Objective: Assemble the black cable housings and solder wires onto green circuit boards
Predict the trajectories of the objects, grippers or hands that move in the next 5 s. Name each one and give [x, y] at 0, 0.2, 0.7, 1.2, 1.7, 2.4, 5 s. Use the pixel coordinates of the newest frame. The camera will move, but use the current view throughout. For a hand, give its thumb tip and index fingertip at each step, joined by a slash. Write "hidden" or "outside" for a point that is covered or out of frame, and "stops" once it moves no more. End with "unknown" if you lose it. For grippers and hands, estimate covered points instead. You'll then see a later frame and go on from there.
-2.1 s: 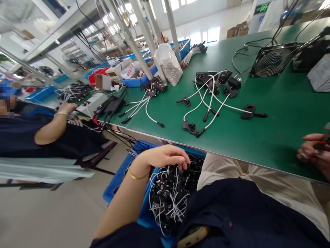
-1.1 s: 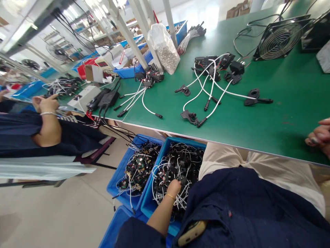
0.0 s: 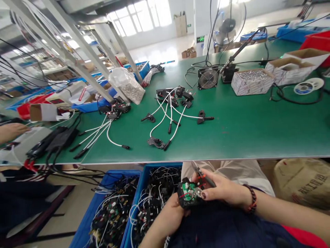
orange and black wire cutters: [203, 178] [205, 180] [206, 190] [225, 197] [225, 201] [225, 201] hidden
black cable housing with circuit board: [190, 194] [192, 203] [199, 228] [204, 235] [204, 236] [203, 235] hidden
left hand: [194, 204]/[196, 208] [184, 196]/[189, 197] [205, 201]/[210, 206] [206, 195]/[213, 206] [205, 198]/[210, 210] [204, 198]/[208, 210] [165, 184]/[167, 190]
right hand: [203, 200]/[195, 185] [204, 209]/[195, 186] [208, 222]/[199, 200] [239, 216]/[223, 216] [239, 220]/[221, 219] [234, 217]/[220, 219] unknown

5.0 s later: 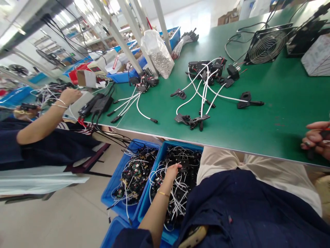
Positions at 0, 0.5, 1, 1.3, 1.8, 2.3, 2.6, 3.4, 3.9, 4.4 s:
orange and black wire cutters: hidden [235, 174] [263, 172] [261, 176] [259, 182] [251, 195] [250, 196] [255, 198] stops
black cable housing with circuit board: hidden [199, 169] [238, 169] [232, 182] [224, 207] [225, 212] [226, 213] [228, 216] [229, 217] [227, 214]
left hand: [182, 161]/[182, 166] [184, 199]/[194, 186] [211, 201]/[220, 201] [224, 169]/[224, 171] [231, 183]/[232, 186] [232, 184]/[228, 194] [235, 188]/[230, 196] [238, 193]/[234, 203] [241, 197]/[241, 208] [236, 189]/[230, 197]

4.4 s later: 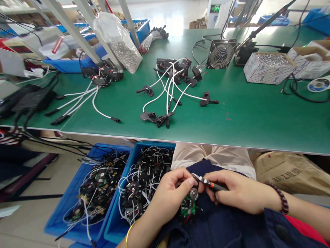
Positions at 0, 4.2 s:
orange and black wire cutters: [211, 185] [240, 144]
left hand: [196, 180]/[192, 189] [166, 181]/[164, 183]
right hand: [220, 200]/[208, 200] [234, 149]/[227, 143]

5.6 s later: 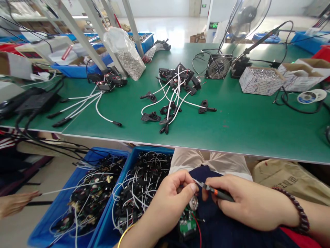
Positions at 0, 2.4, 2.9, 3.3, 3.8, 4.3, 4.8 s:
orange and black wire cutters: [214, 192] hidden hidden hidden [199, 160] [200, 161] [205, 187]
black cable housing with circuit board: [188, 223] [161, 75] stops
black cable housing with circuit board: hidden hidden hidden [143, 186] [188, 176] [188, 176] [185, 209]

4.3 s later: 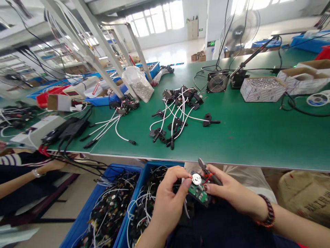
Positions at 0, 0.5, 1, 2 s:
orange and black wire cutters: [209, 174] [218, 202] [220, 206] [220, 207]
black cable housing with circuit board: [199, 191] [198, 226] [198, 228] [199, 229]
left hand: [190, 178]/[191, 180] [202, 197]/[198, 205] [201, 198]/[196, 206] [202, 199]/[197, 208]
right hand: [204, 190]/[203, 184] [225, 220]/[214, 218] [229, 223]/[218, 223] [229, 224]/[218, 225]

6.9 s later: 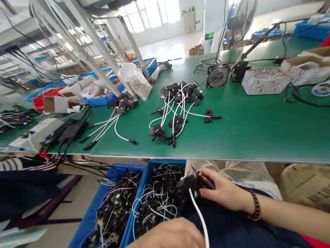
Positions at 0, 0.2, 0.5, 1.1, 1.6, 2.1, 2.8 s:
orange and black wire cutters: [204, 179] [218, 181] [220, 187] [226, 200] [227, 205] stops
black cable housing with circuit board: [188, 187] [199, 177] [202, 190] [203, 220] [205, 218] stops
right hand: [197, 192]/[195, 183] [212, 182]/[204, 176] [216, 187]/[204, 183] [233, 218]/[222, 217] [234, 222]/[221, 222] [236, 222]/[224, 224] [234, 219]/[224, 224]

